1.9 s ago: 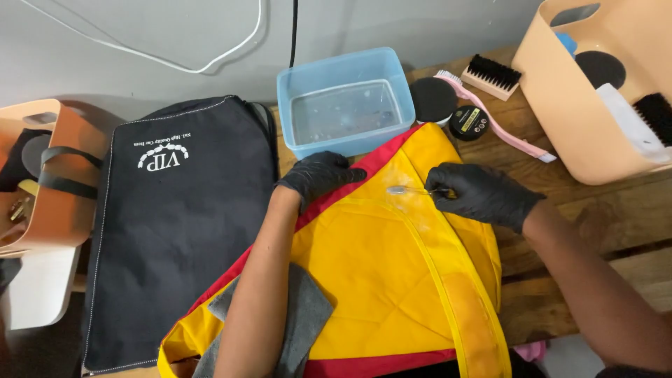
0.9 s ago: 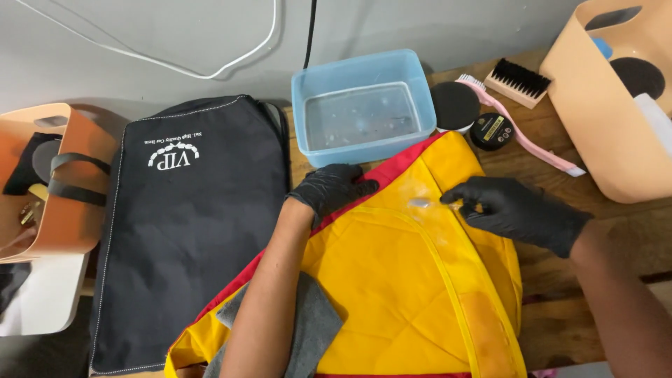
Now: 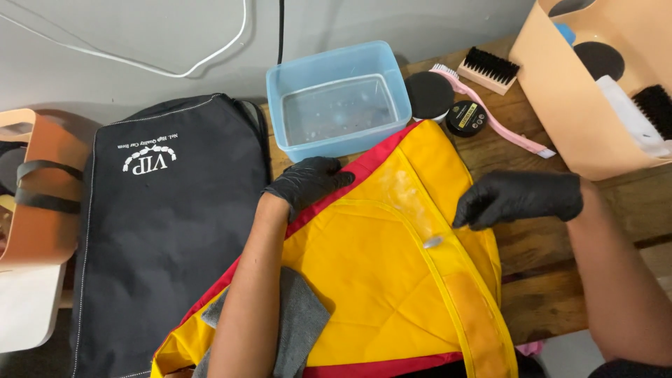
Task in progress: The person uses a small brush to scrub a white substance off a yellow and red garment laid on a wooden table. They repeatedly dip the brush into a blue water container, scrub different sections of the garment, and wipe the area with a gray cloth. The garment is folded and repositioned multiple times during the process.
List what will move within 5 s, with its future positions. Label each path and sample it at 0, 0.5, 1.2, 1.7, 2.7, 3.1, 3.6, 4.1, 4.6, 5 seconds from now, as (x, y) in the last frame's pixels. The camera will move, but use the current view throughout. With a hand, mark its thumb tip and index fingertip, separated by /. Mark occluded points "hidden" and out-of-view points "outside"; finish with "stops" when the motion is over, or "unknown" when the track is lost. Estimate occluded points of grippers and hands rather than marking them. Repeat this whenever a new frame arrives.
small clear toothbrush: (454, 232) (452, 233) (446, 210) (339, 90) (403, 184) (396, 182) (414, 165) (412, 164) (404, 182) (415, 163)
left hand: (355, 174)/(342, 188) (354, 172)/(344, 181) (354, 173)/(344, 180) (359, 191)/(342, 175) (350, 182)/(341, 179) (350, 177)/(343, 179) stops
right hand: (473, 231)/(454, 227) (475, 228)/(454, 229) (469, 211)/(449, 204) (343, 95)/(340, 84) (414, 189)/(399, 171) (409, 192)/(395, 176) (430, 176)/(417, 159) (427, 174)/(415, 156) (416, 192)/(404, 173) (433, 176)/(420, 160)

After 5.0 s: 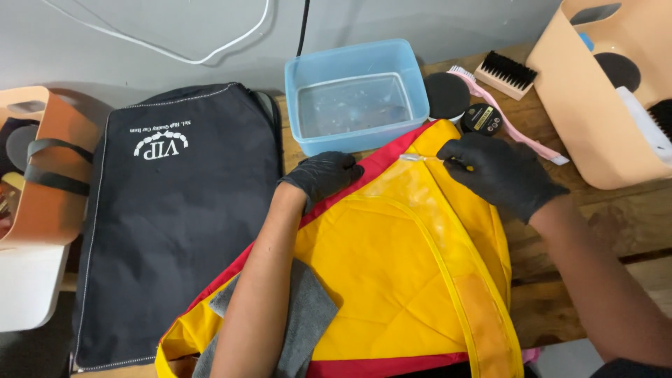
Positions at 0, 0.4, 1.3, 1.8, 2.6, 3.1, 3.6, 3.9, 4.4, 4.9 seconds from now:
small clear toothbrush: (434, 159) (432, 163) (442, 170) (447, 189) (472, 239) (466, 219) (451, 183) (449, 202) (427, 192) (449, 195)
right hand: (451, 173)/(439, 156) (446, 174)/(434, 154) (455, 178)/(447, 178) (460, 190)/(460, 191) (484, 240)/(483, 240) (477, 219)/(485, 221) (464, 187)/(467, 191) (465, 206)/(460, 207) (439, 201)/(431, 183) (463, 204)/(452, 186)

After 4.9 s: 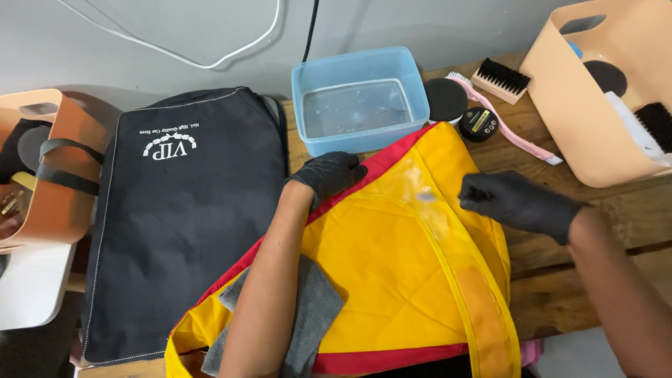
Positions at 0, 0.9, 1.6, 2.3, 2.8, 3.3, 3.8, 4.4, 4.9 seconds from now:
small clear toothbrush: (449, 196) (440, 192) (444, 219) (430, 177) (418, 177) (405, 172) (411, 162) (433, 145) (433, 153)
right hand: (464, 205)/(453, 188) (458, 228)/(454, 205) (460, 233)/(465, 227) (438, 195)/(436, 175) (435, 188)/(423, 168) (418, 171)/(411, 163) (428, 155)/(421, 149) (451, 139)/(468, 134) (445, 149)/(456, 152)

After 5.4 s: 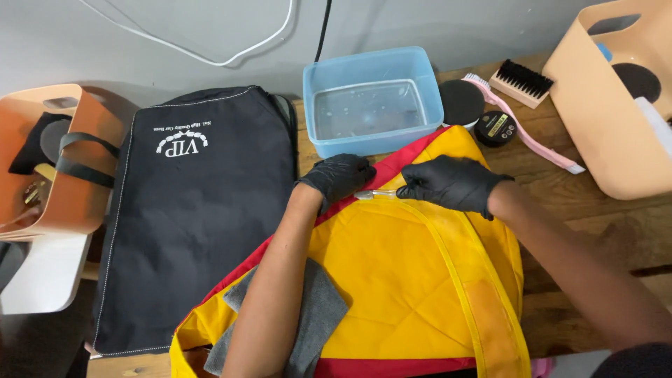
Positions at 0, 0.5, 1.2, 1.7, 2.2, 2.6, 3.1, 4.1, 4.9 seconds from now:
small clear toothbrush: (386, 193) (415, 192) (447, 194) (463, 192) (474, 182) (527, 143) (552, 140) (538, 128) (420, 125)
yellow and red garment: (393, 265) (391, 264) (392, 263) (392, 264) (388, 263) (369, 254) (376, 255) (376, 255) (356, 251)
gray cloth: (312, 314) (312, 314) (312, 314) (312, 314) (312, 314) (312, 314) (312, 314) (406, 198) (396, 199)
left hand: (375, 173)/(370, 176) (377, 172)/(370, 174) (375, 170)/(371, 177) (377, 170)/(373, 176) (379, 169)/(374, 180) (367, 169)/(359, 173) (337, 221)/(304, 203) (404, 184)/(391, 154) (429, 220)/(430, 189)
right hand: (402, 194)/(410, 190) (429, 197)/(432, 190) (455, 189)/(481, 178) (474, 185)/(495, 180) (493, 174)/(492, 176) (562, 142)/(559, 131) (597, 142)/(578, 122) (585, 131)/(565, 111) (423, 155)/(433, 121)

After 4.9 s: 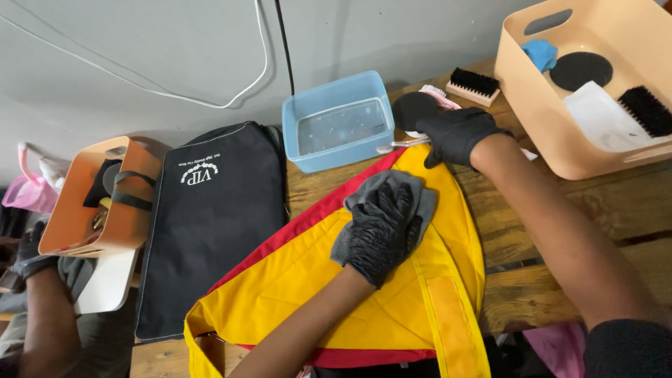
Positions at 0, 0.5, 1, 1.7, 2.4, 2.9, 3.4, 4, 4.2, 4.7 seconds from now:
small clear toothbrush: (414, 142) (412, 153) (409, 157) (414, 161) (412, 161) (384, 146) (357, 164) (369, 172) (367, 164) (386, 116)
yellow and red garment: (362, 268) (351, 263) (348, 264) (373, 280) (363, 276) (354, 263) (330, 266) (320, 254) (323, 251) (340, 264)
gray cloth: (386, 215) (412, 260) (410, 268) (368, 212) (297, 241) (259, 240) (229, 245) (224, 240) (230, 248) (230, 248)
left hand: (428, 232)/(426, 202) (446, 280)/(455, 251) (446, 274)/(450, 243) (391, 210)/(381, 167) (314, 238)/(315, 216) (279, 235)/(264, 205) (279, 203)/(267, 198) (284, 205)/(265, 196) (357, 236)/(341, 203) (386, 243)/(351, 203)
right hand: (419, 169)/(427, 136) (414, 173)/(422, 141) (414, 175)/(425, 143) (420, 182)/(430, 146) (419, 181)/(432, 139) (407, 143)/(412, 119) (374, 164)/(365, 125) (376, 176)/(374, 154) (373, 168)/(370, 141) (396, 132)/(399, 112)

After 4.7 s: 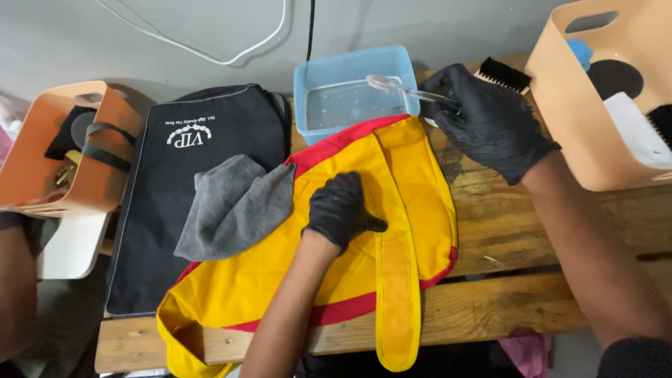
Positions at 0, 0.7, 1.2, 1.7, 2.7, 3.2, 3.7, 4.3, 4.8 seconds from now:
small clear toothbrush: (415, 92) (366, 88) (420, 139) (420, 176) (393, 135) (372, 146) (402, 169) (403, 179) (391, 166)
yellow and red garment: (336, 247) (333, 244) (322, 247) (322, 243) (326, 246) (326, 246) (335, 249) (321, 250) (317, 251)
left hand: (386, 228)/(354, 184) (376, 191)/(370, 178) (362, 176)/(355, 149) (363, 176)/(362, 155) (364, 173)/(346, 152) (371, 171)/(380, 157) (359, 179)/(363, 170) (350, 171)/(373, 162) (351, 172)/(369, 165)
right hand: (424, 110)/(429, 89) (374, 85)/(377, 89) (456, 136)/(439, 134) (439, 167)/(429, 170) (400, 162)/(404, 155) (381, 174)/(384, 160) (420, 175)/(406, 156) (427, 177)/(415, 173) (409, 167)/(399, 162)

